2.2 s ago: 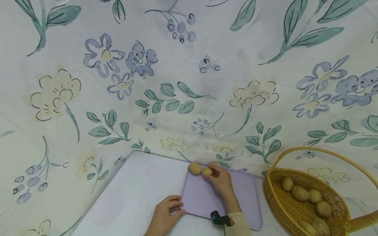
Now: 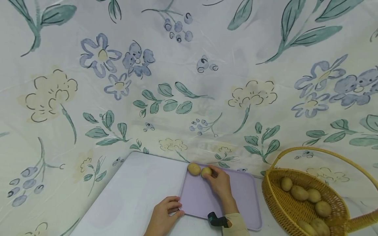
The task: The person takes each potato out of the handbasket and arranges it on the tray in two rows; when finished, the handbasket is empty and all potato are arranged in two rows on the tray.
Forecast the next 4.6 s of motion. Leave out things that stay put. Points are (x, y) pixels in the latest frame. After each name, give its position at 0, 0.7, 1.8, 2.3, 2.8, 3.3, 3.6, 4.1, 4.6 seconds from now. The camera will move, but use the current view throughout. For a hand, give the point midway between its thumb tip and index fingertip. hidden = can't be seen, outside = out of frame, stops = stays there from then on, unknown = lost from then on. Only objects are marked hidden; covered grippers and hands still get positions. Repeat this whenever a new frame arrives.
right hand: (203, 171) (203, 170) (208, 167) (213, 165) (221, 166) (231, 166) (238, 168) (260, 173) (281, 180)

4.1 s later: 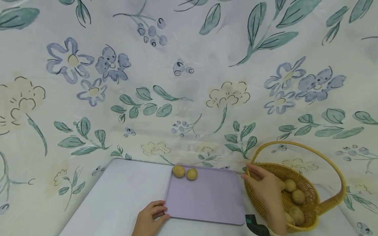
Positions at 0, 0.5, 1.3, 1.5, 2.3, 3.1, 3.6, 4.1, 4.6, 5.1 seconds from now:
oval yellow potato: (288, 218) (288, 218) (288, 218) (288, 218) hidden (284, 214) (284, 213) (284, 209) (282, 202) (278, 195)
right hand: (240, 169) (259, 174) (279, 192) (278, 196) (271, 208) (272, 210) (273, 211) (272, 203) (272, 196) (270, 190)

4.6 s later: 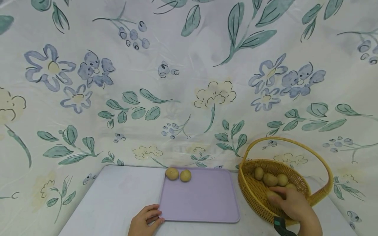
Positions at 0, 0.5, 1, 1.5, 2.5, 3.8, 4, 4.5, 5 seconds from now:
oval yellow potato: (273, 197) (269, 191) (263, 186) (259, 184) (249, 179) (231, 178) (228, 177) (219, 177) (210, 175)
right hand: (264, 192) (262, 187) (257, 182) (254, 179) (243, 177) (225, 175) (222, 175) (213, 174) (204, 172)

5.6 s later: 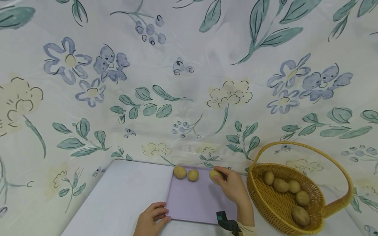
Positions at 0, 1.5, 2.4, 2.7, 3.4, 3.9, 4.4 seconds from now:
oval yellow potato: (216, 176) (207, 174) stops
right hand: (209, 172) (201, 171) (199, 172) stops

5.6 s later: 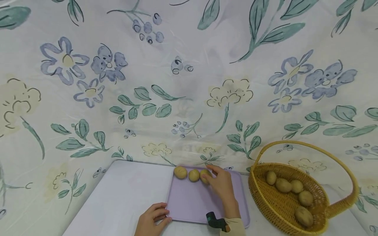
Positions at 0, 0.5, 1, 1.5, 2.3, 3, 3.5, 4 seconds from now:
right hand: (201, 171) (204, 172) (207, 172) (213, 172) (228, 174) (246, 178) (266, 184) (281, 191)

